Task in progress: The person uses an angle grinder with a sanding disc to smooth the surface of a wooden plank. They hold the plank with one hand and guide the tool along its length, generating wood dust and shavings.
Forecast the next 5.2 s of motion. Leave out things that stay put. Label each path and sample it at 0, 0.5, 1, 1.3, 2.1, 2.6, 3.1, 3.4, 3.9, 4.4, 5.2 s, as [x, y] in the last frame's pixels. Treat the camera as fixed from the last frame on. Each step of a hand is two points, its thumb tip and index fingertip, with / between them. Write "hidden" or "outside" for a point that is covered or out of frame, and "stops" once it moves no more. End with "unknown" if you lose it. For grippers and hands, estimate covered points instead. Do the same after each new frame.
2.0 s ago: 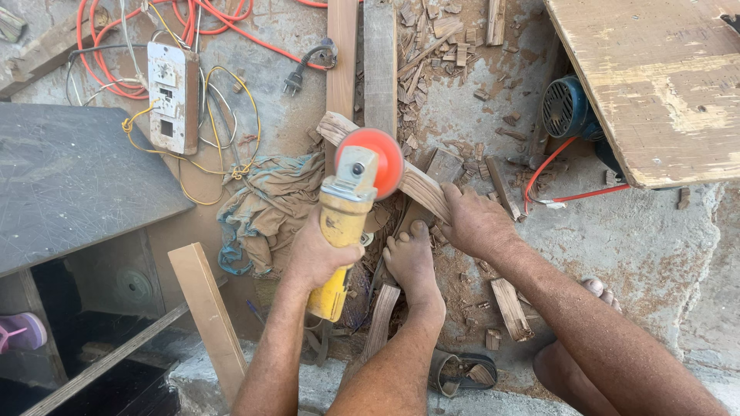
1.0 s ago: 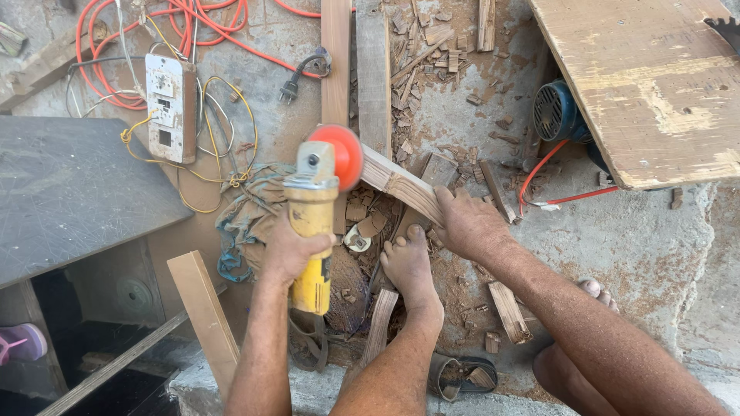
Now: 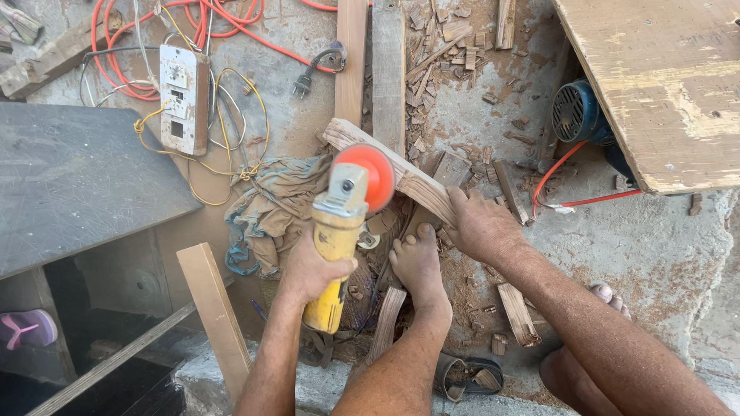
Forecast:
yellow angle grinder with orange sanding disc: [339, 231] [336, 220] [324, 193] [302, 181] [285, 229] [311, 227] [315, 202] [311, 201] [322, 197] [336, 209] [338, 223]
curved wooden plank: [407, 178] [407, 179] [404, 182] [400, 181] [389, 186] [398, 178] [401, 184] stops
left hand: [352, 264]/[336, 230] [352, 252]/[337, 217] [344, 221]/[329, 200] [322, 202]/[310, 183] [306, 253]/[291, 221] [329, 251]/[313, 218] [333, 228]/[317, 195] [329, 228]/[314, 195] [338, 227]/[323, 202] [350, 240]/[334, 207] [354, 252]/[339, 216]
right hand: [451, 231]/[455, 191] [451, 233]/[455, 193] [451, 235]/[456, 201] [454, 240]/[456, 198] [449, 246]/[431, 208] [445, 252]/[446, 195] [440, 242]/[448, 199] stops

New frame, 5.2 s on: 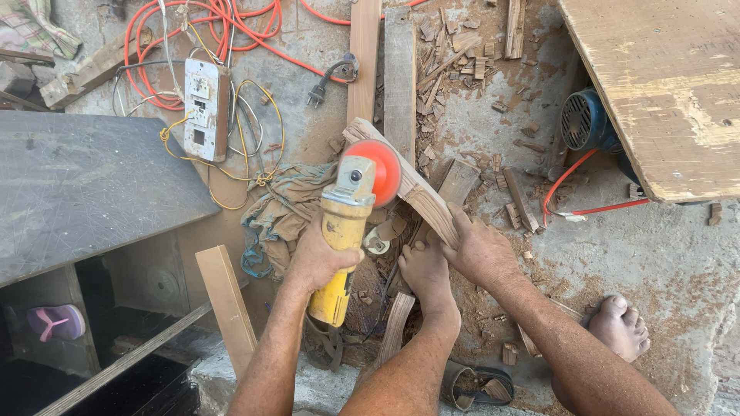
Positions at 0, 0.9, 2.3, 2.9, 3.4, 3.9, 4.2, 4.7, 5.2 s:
yellow angle grinder with orange sanding disc: [343, 225] [355, 228] [354, 232] [308, 196] [296, 241] [303, 250] [314, 265] [313, 279] [318, 272]
curved wooden plank: [410, 187] [416, 193] [413, 196] [405, 197] [393, 196] [389, 207] [386, 214] [371, 241] [371, 237]
left hand: [359, 254]/[345, 219] [368, 258]/[353, 226] [369, 261]/[351, 228] [330, 217]/[315, 191] [318, 271]/[303, 236] [323, 279]/[309, 244] [336, 292]/[318, 259] [340, 310]/[315, 274] [347, 304]/[320, 271]
right hand: [445, 245]/[456, 204] [443, 245]/[453, 203] [440, 247]/[450, 204] [438, 259]/[449, 208] [448, 262]/[431, 222] [433, 275]/[428, 229] [412, 299]/[434, 239] [367, 307]/[384, 276] [373, 290]/[390, 257]

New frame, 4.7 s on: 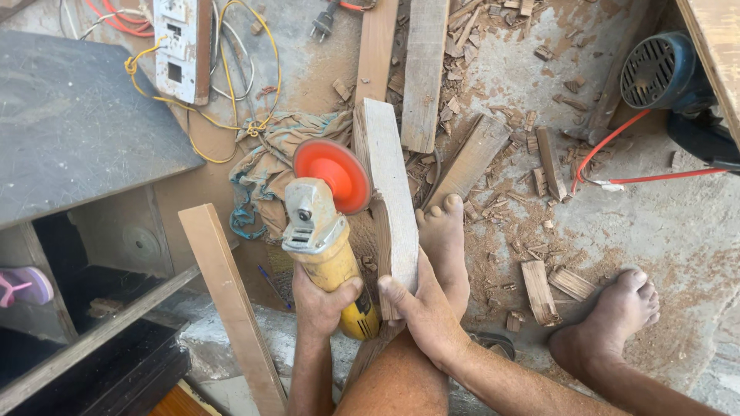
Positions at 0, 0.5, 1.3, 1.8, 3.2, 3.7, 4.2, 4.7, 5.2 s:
yellow angle grinder with orange sanding disc: [325, 247] [329, 239] [323, 232] [327, 225] [339, 226] [321, 226] [333, 222] stops
left hand: [356, 281]/[326, 240] [362, 274]/[331, 237] [359, 266]/[326, 228] [362, 262]/[330, 224] [365, 264]/[339, 221] [352, 261]/[330, 224] [362, 258]/[339, 218] stops
right hand: [388, 281]/[402, 244] [397, 265]/[412, 225] [399, 267]/[396, 245] [398, 266]/[395, 242] [402, 261]/[398, 240] stops

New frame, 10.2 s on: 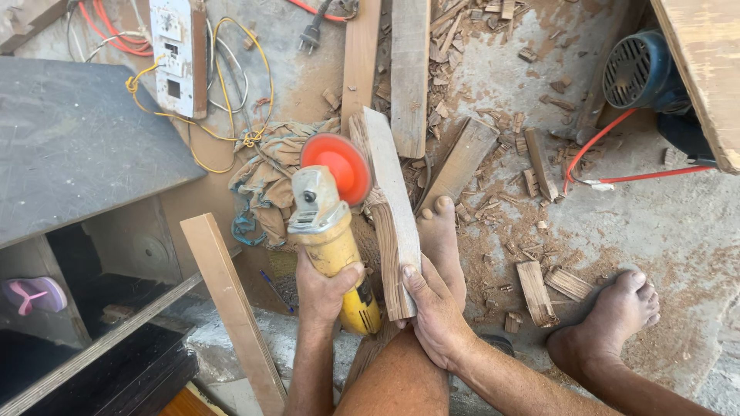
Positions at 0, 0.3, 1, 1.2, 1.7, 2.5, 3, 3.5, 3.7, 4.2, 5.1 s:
yellow angle grinder with orange sanding disc: [327, 232] [331, 224] [337, 222] [329, 228] [337, 226] [338, 234] [345, 233] [344, 229] [342, 231] [343, 234] [341, 240]
left hand: [357, 265]/[333, 233] [360, 261]/[333, 226] [364, 261]/[339, 224] [357, 264]/[331, 231] [367, 262]/[339, 228] [370, 269]/[342, 234] [376, 269]/[348, 232] [376, 266]/[345, 231] [374, 268]/[344, 232] [377, 272]/[342, 233] [375, 273]/[345, 238]

